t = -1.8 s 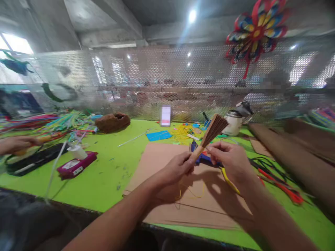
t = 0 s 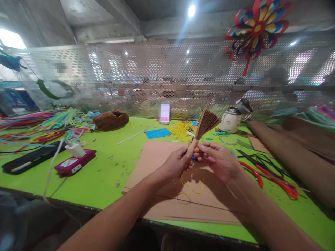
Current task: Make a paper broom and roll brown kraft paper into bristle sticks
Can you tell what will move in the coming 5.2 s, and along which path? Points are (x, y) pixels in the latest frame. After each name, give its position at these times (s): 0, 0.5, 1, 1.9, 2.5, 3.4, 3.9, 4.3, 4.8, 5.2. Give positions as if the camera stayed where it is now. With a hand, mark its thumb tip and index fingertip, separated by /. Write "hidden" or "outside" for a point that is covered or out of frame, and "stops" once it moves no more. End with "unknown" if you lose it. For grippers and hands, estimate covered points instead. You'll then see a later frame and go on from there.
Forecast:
brown paper broom: (195, 144) (197, 144) (195, 144) (173, 141) (173, 141) (177, 136) (178, 137) (176, 138) (168, 139) (167, 140)
yellow string: (192, 190) (194, 191) (196, 194) (175, 172) (176, 182) (183, 189) (187, 191) (188, 193) (189, 180) (176, 173)
left hand: (197, 153)/(196, 158) (197, 155)/(201, 157) (194, 154)/(199, 157) (173, 141)/(178, 140) (174, 143)/(178, 142) (181, 140)/(184, 142) (184, 142)/(184, 146) (180, 143)/(181, 146) (172, 141)/(173, 143) (172, 140)/(172, 144)
right hand: (199, 146)/(200, 147) (202, 144)/(205, 146) (201, 144)/(201, 147) (180, 175)/(183, 184) (181, 180)/(187, 190) (174, 171)/(177, 175) (175, 165)/(181, 173) (173, 170)/(174, 173) (184, 170)/(186, 182) (178, 172)/(177, 174)

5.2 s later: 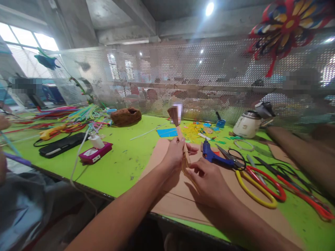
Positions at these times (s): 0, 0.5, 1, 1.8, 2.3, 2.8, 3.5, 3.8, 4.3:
brown paper broom: (181, 138) (183, 137) (183, 139) (195, 136) (213, 148) (215, 148) (202, 143) (183, 134) (181, 129)
yellow string: (188, 172) (192, 179) (193, 182) (201, 195) (209, 200) (207, 200) (206, 197) (188, 179) (183, 173)
left hand: (185, 139)/(186, 142) (188, 142)/(188, 144) (187, 143)/(187, 145) (199, 145)/(197, 149) (211, 159)/(212, 164) (209, 159)/(217, 164) (202, 146)/(207, 153) (184, 134)/(189, 135) (183, 132)/(187, 134)
right hand: (190, 171)/(189, 173) (198, 164)/(196, 173) (195, 164)/(199, 175) (212, 145)/(209, 150) (216, 133)/(211, 142) (222, 129)/(217, 139) (215, 137)/(206, 145) (188, 163)/(183, 169) (182, 187)/(184, 195)

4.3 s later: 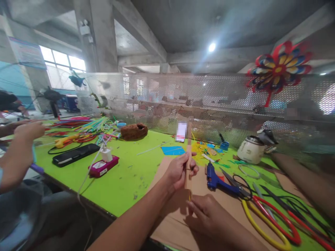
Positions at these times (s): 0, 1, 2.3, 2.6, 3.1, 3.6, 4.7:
brown paper broom: (189, 150) (218, 173) (218, 178) (217, 180) (218, 187) (205, 198) (189, 201)
yellow string: (190, 196) (199, 222) (199, 222) (201, 222) (203, 226) (202, 235) (200, 244)
left hand: (191, 154)/(195, 156) (210, 178)/(217, 187) (209, 181)/(217, 189) (210, 183)/(219, 191) (215, 192)/(221, 196) (228, 190)/(229, 191) (209, 170)/(219, 184)
right hand: (189, 212)/(190, 222) (243, 160)/(242, 164) (248, 159)/(246, 153) (244, 160)/(241, 153) (242, 163)/(240, 167) (227, 165)/(224, 169) (214, 162)/(215, 167)

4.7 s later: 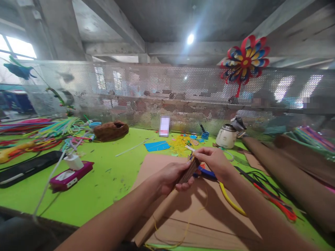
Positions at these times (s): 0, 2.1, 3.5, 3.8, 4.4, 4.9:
left hand: (191, 162)/(200, 174) (201, 171)/(201, 185) (198, 171)/(201, 182) (201, 176)/(201, 178) (195, 177)/(198, 183) (195, 172)/(197, 189)
right hand: (194, 155)/(195, 159) (197, 160)/(199, 165) (198, 165)/(196, 161) (197, 167)/(195, 161) (194, 170)/(191, 161) (195, 168)/(193, 164)

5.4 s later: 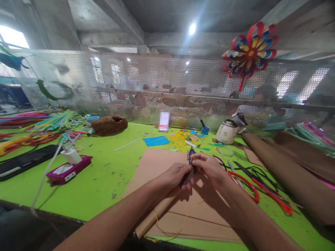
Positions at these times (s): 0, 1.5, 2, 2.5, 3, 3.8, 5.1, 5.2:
brown paper broom: (170, 197) (161, 190) stops
yellow string: (181, 230) (176, 225) stops
blue hot glue gun: (192, 154) (205, 156) (202, 158) stops
left hand: (192, 166)/(194, 183) (178, 153)/(177, 169) (181, 156)/(180, 172) (182, 157)/(180, 172) (181, 159)/(179, 174) (180, 160)/(179, 175) (181, 159)/(179, 175) (182, 158)/(179, 175)
right hand: (192, 163)/(191, 160) (200, 161)/(198, 163) (198, 163)/(198, 167) (198, 164)/(200, 170) (200, 162)/(202, 170) (200, 163)/(204, 173) (200, 162)/(201, 170) (200, 162)/(201, 171)

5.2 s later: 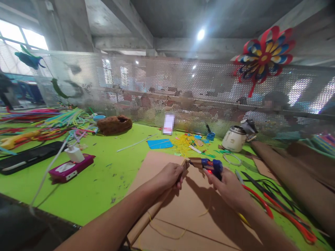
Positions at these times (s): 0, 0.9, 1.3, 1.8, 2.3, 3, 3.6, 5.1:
blue hot glue gun: (210, 166) (196, 171) (197, 174) stops
left hand: (187, 164)/(183, 183) (188, 162)/(184, 173) (192, 163)/(188, 171) (190, 166)/(187, 173) (192, 166)/(188, 174) (191, 170)/(188, 173) (190, 174)/(189, 175) (196, 174)/(192, 179)
right hand: (206, 170)/(207, 180) (203, 172)/(198, 163) (192, 157)/(193, 152) (194, 159)/(193, 155) (192, 163)/(194, 156) (189, 168)/(195, 153) (194, 164)/(197, 154) (207, 152)/(202, 155)

